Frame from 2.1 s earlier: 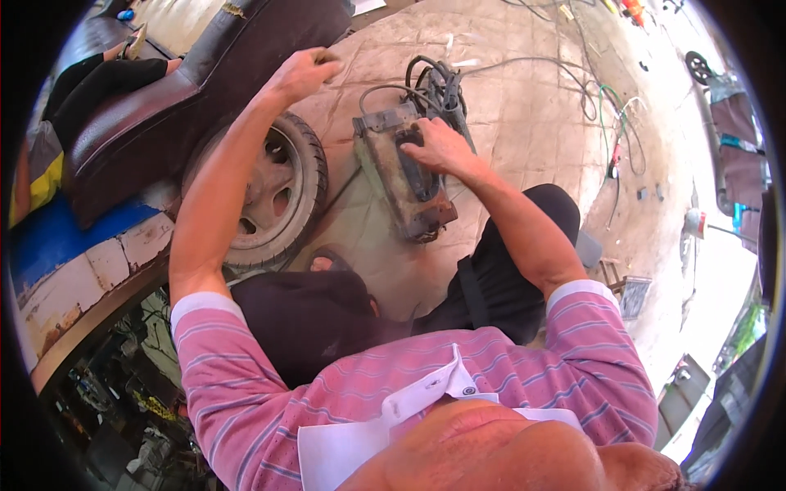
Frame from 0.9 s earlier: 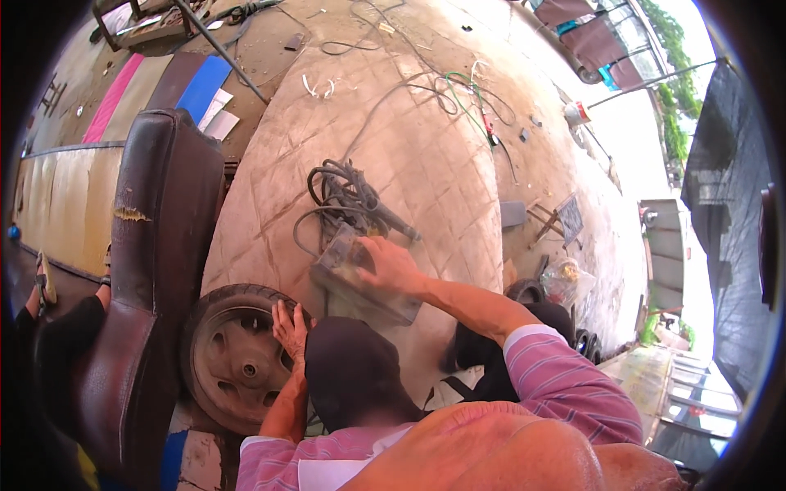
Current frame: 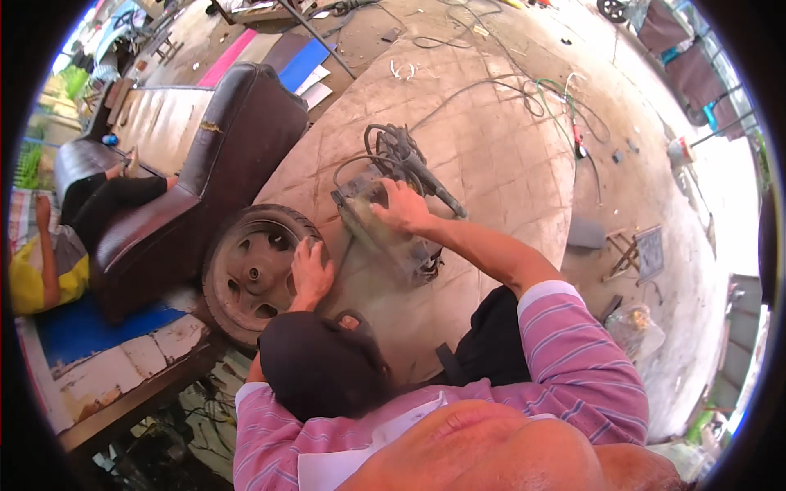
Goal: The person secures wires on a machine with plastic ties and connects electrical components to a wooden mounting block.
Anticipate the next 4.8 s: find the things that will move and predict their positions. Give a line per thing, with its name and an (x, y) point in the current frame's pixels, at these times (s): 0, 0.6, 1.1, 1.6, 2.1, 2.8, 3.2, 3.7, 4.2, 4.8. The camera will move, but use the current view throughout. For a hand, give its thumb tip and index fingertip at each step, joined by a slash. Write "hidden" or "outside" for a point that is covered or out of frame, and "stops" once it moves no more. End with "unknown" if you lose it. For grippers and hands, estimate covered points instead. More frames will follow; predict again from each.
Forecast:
black electrode holder with cable: (442, 194) (450, 198) (442, 194) (446, 200) (489, 182) (555, 252) hidden hidden hidden hidden
left hand: (329, 264)/(317, 244) (339, 286)/(323, 264) (341, 286)/(322, 261) (342, 287)/(326, 262) stops
right hand: (373, 207)/(385, 181) (424, 180)/(433, 183) (418, 186)/(429, 170) (420, 190)/(428, 183) (475, 162)/(482, 163) (550, 270)/(558, 270) (522, 288)/(528, 287) (508, 287)/(513, 285) (462, 199)/(466, 195) (414, 174)/(415, 189)

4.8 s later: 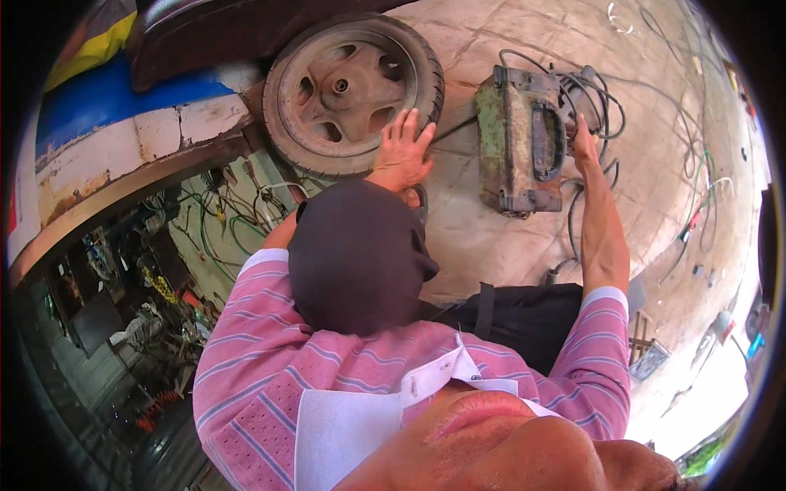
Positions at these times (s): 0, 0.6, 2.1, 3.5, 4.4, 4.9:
metal welding clamp with ribbed grip and cable: (581, 98) (581, 98) (581, 98) (526, 123) (516, 92) (593, 66)
black power cord with yellow plug: (602, 106) (611, 127) (605, 127) stops
left hand: (430, 158)/(436, 125) (429, 155)/(434, 124) (423, 155)/(427, 125) (458, 110)/(465, 69) (494, 112)/(484, 122) (553, 108)/(538, 91)
right hand: (575, 113)/(562, 124) (584, 137)/(603, 141) (555, 104)/(551, 118) (574, 173)/(572, 136) (647, 159)/(618, 142) (664, 161)/(639, 127)

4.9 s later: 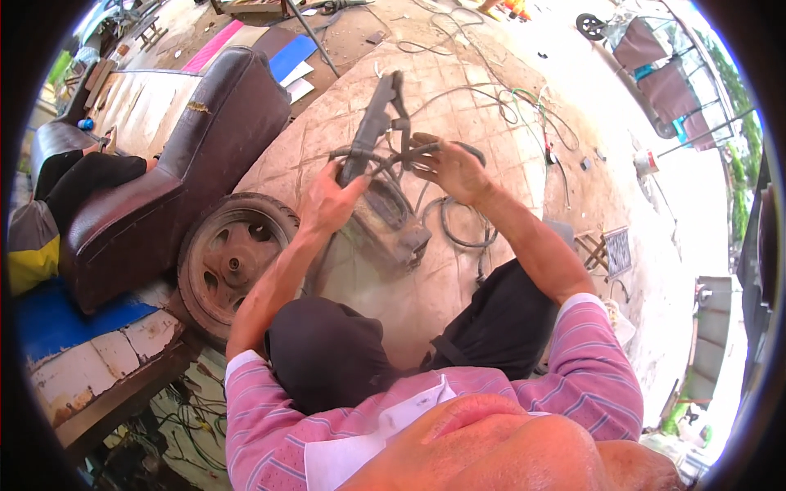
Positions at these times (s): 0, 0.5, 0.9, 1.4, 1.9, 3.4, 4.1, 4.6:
metal welding clamp with ribbed grip and cable: (370, 130) (387, 144) (327, 146) (321, 171) (363, 216) (296, 280) (282, 305) (274, 279)
left hand: (360, 178)/(349, 176) (372, 183)/(357, 172) (326, 155)/(330, 169) (317, 199)/(308, 208) (344, 256)/(328, 250) (295, 309)/(315, 301) (262, 309)/(281, 306) (291, 299)/(251, 286)
right hand: (445, 137)/(419, 137) (423, 144)/(416, 148) (434, 139)/(424, 142) (416, 159)/(417, 151) (371, 201)/(367, 176) (356, 251)/(357, 248) (360, 238)/(359, 234) (368, 238)/(368, 233)

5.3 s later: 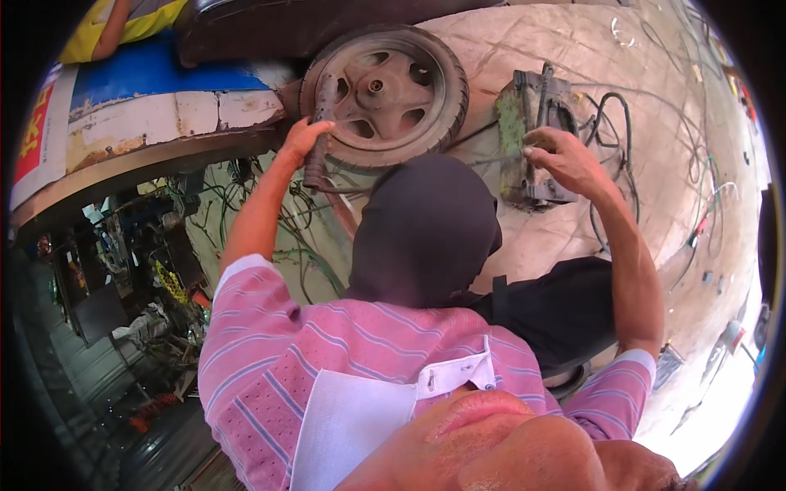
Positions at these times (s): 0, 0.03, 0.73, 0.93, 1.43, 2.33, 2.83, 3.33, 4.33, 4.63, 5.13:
metal welding clamp with ribbed grip and cable: (321, 130) (316, 129) (322, 107) (318, 120) (321, 108) (308, 119) (327, 95) (319, 98) (327, 97) (327, 99) (329, 106)
left hand: (335, 122)/(332, 121) (329, 121)/(327, 122) (338, 94)/(335, 110) (342, 92)/(339, 107) (343, 94)/(336, 110) (344, 99)/(338, 107) (332, 103)/(313, 94) (309, 122)/(299, 110) (322, 117)/(308, 102) (328, 108)/(315, 110) (339, 111)/(334, 119)

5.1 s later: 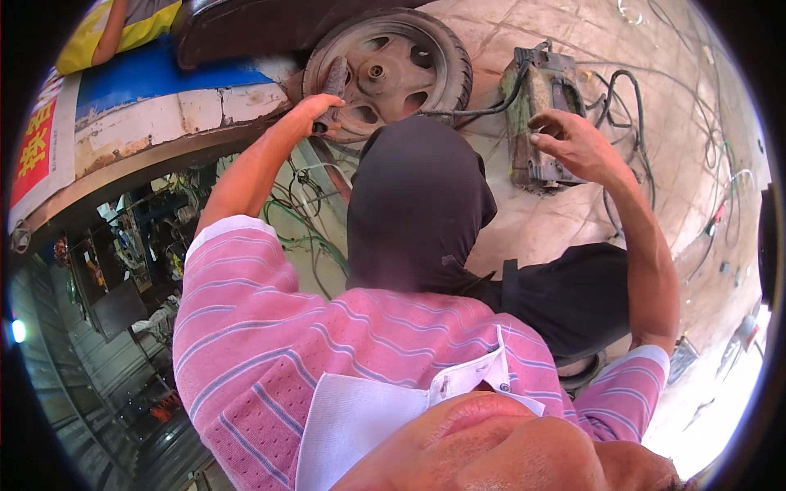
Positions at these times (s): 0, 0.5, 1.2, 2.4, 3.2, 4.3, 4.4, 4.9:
black electrode holder with cable: hidden hidden hidden (613, 325) hidden hidden hidden (612, 228)
metal welding clamp with ribbed grip and cable: (332, 93) (324, 86) (367, 70) hidden (321, 92) stops
black power cord with yellow plug: (620, 98) (620, 98) (620, 98) (620, 98) (620, 98) (606, 130) (613, 121) (624, 11)
left hand: (342, 98)/(337, 106) (325, 89)/(324, 99) (368, 73)/(363, 65) (361, 97)/(367, 91) (364, 116)/(366, 112) (375, 135)/(377, 124) (373, 133)/(375, 124) (414, 113)/(416, 103)
right hand: (537, 136)/(538, 127) (674, 147)/(669, 136) (577, 289)/(583, 289) (606, 316)/(602, 317) (590, 302)/(602, 301) (575, 157)/(577, 147) (607, 135)/(603, 134) (618, 2)/outside

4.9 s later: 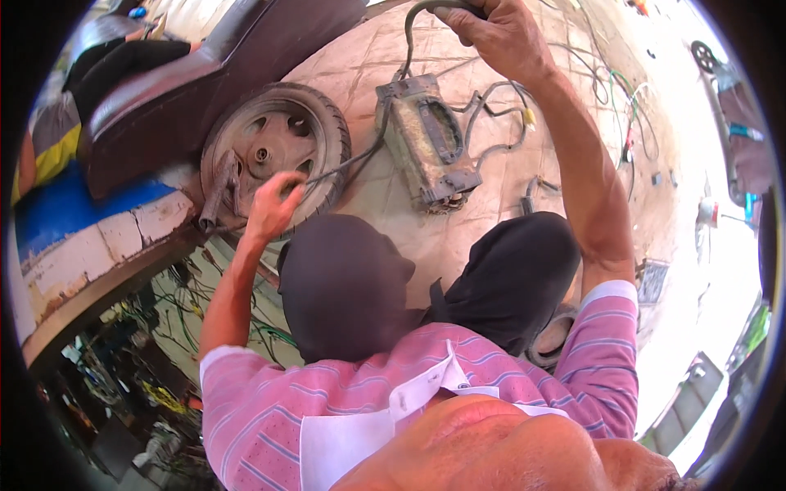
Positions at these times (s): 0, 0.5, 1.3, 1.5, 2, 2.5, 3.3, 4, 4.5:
black power cord with yellow plug: (461, 10) (395, 31) (363, 99) (347, 76) (322, 92) (346, 101) (397, 96) (348, 147) (421, 111)
left hand: (301, 188)/(301, 177) (390, 123)/(387, 118) (370, 104)/(370, 86) (301, 97)/(303, 94) (273, 160)/(275, 153) (264, 245)/(267, 238) (265, 290)/(270, 289) (263, 268)/(266, 267) (187, 284)/(189, 280)
right hand: (444, 8)/(434, 9) (415, 36)/(414, 33) (439, 93)/(430, 77) (475, 77)/(477, 70) (457, 59)/(455, 64) (419, 97)/(423, 84) (428, 119)/(444, 118) (430, 129)/(450, 131) (460, 104)/(469, 105)

